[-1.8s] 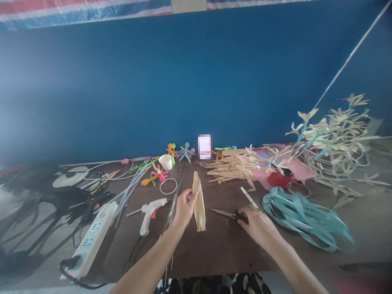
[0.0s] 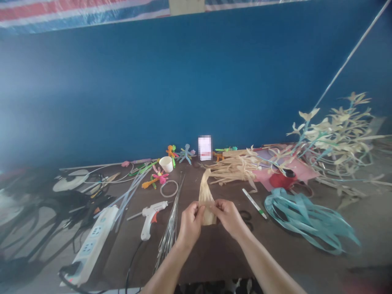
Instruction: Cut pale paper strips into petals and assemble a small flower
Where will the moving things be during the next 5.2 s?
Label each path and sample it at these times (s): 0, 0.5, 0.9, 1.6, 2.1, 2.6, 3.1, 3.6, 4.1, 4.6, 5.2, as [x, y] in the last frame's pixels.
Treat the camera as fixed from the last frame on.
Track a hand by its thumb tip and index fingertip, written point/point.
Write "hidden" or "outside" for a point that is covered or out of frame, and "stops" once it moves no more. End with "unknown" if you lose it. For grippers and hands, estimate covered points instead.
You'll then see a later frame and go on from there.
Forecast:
wide pale paper strip: [206, 198] [207, 206] [208, 207] [198, 196] [207, 202] [207, 202] [212, 200] [197, 198] [206, 196] [210, 194] [202, 204]
left hand: [204, 207]/[204, 214] [201, 206]/[202, 212] [201, 206]/[200, 208] [205, 207]/[210, 209] [210, 213]/[213, 210] [212, 214]/[214, 213] [206, 209]/[202, 201] [200, 204]/[205, 209] [210, 213]/[212, 217] [210, 214]/[210, 220] [191, 211]/[190, 215]
right hand: [212, 205]/[213, 214] [213, 205]/[213, 212] [214, 208]/[216, 212] [212, 214]/[211, 216] [214, 214]/[217, 217] [213, 213]/[215, 216] [216, 210]/[217, 213] [221, 209]/[220, 205] [216, 209]/[218, 217] [211, 216]/[215, 223] [232, 203]/[235, 212]

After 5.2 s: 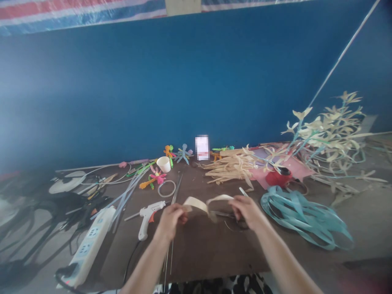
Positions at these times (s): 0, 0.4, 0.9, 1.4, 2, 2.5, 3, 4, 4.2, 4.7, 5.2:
wide pale paper strip: [197, 203] [199, 197] [174, 191] [196, 189] stops
narrow pale paper strip: [220, 198] [212, 192] [254, 165] [203, 191] [203, 205] [203, 211] [206, 201] [213, 194] [207, 192] [197, 200] [198, 209]
long light blue ribbon bundle: [303, 216] [303, 216] [303, 216] [303, 216] [303, 216] [303, 216] [303, 216] [303, 216] [303, 216] [303, 216] [294, 210]
left hand: [188, 211]/[186, 214] [196, 213]/[198, 212] [171, 203]/[171, 197] [203, 205]/[203, 207] [202, 196]/[201, 203] [192, 185]/[193, 187] [189, 186]/[195, 187] [207, 206]/[208, 211] [211, 211]/[211, 216] [199, 214]/[197, 208] [209, 209]/[210, 201]
right hand: [228, 202]/[231, 211] [222, 203]/[221, 211] [268, 187]/[266, 193] [213, 204]/[211, 211] [209, 216]/[207, 227] [212, 229]/[211, 242] [214, 220]/[210, 227] [217, 208]/[220, 217] [214, 210]/[218, 220] [250, 212]/[248, 209] [286, 199]/[284, 196]

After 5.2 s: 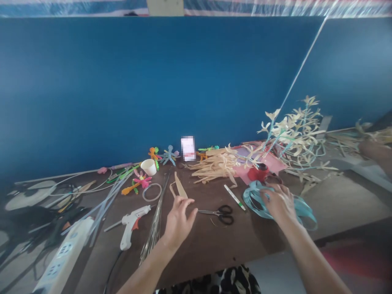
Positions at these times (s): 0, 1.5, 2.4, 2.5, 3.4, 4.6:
long light blue ribbon bundle: [269, 203] [280, 229] [264, 227] [271, 227] [196, 235] [191, 237]
left hand: [194, 209]/[195, 202] [94, 187]/[100, 184] [189, 191]/[194, 191] [197, 199]/[201, 200] [185, 202]/[194, 206] [188, 209]/[191, 220]
right hand: [264, 193]/[263, 191] [287, 186]/[281, 182] [213, 188]/[207, 183] [210, 184]/[203, 184] [229, 213]/[227, 210] [230, 206]/[212, 226]

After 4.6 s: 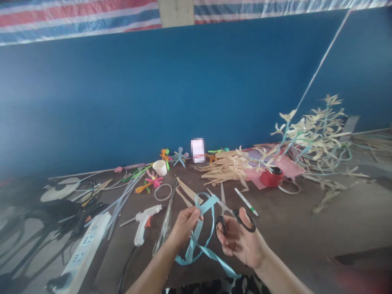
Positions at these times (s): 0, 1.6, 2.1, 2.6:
black-handled scissors: [228, 213] [237, 207] [236, 211] [236, 211]
long light blue ribbon bundle: [202, 237] [207, 229] [208, 198] [211, 203]
short light blue ribbon length: hidden [190, 259] [205, 243] [199, 265]
left hand: [198, 210]/[201, 221] [176, 179]/[177, 179] [109, 181]/[110, 177] [191, 183]/[197, 181]
right hand: [241, 209]/[223, 228] [245, 208]/[245, 203] unknown

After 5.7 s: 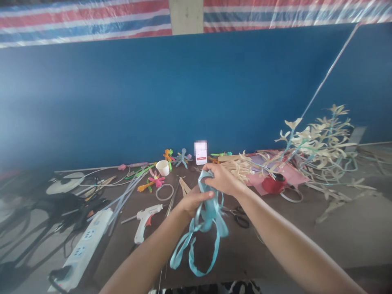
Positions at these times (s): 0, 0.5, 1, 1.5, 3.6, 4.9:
wide pale paper strip: [186, 186] [186, 186] [186, 186] [186, 186] [186, 186] [210, 203]
black-handled scissors: [236, 215] [236, 215] [229, 208] [253, 204] stops
long light blue ribbon bundle: [207, 211] [139, 199] [85, 190] stops
short light blue ribbon length: [205, 271] [205, 271] [207, 230] [207, 236] [230, 219] [303, 209]
right hand: [204, 181]/[202, 177] [215, 178]/[213, 171] [225, 213]/[225, 205] [200, 211]/[198, 200] [273, 213]/[272, 196] [213, 214]/[212, 207]

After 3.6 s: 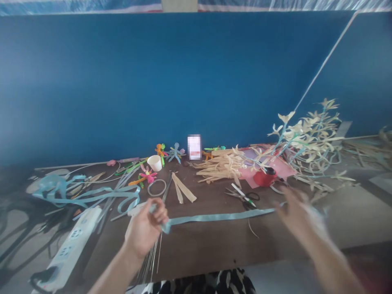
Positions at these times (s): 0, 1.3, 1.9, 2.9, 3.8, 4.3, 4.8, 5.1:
wide pale paper strip: [186, 190] [203, 201] [195, 186] stops
narrow pale paper strip: [178, 192] [181, 189] [185, 193] hidden [163, 182] [169, 186] [183, 190] [189, 194]
black-handled scissors: [244, 197] [244, 197] [244, 197] [257, 191] [237, 181] [260, 211] [219, 206] [209, 211]
short light blue ribbon length: [220, 216] [292, 204] stops
left hand: [154, 202]/[159, 205] [181, 203]/[178, 194] [191, 207]/[192, 211] unknown
right hand: [263, 207]/[262, 190] [205, 209]/[204, 202] [200, 215]/[194, 206] [259, 200]/[260, 195] [240, 186]/[239, 180] [264, 219]/[263, 215] [221, 204]/[220, 203] [204, 214]/[206, 213]

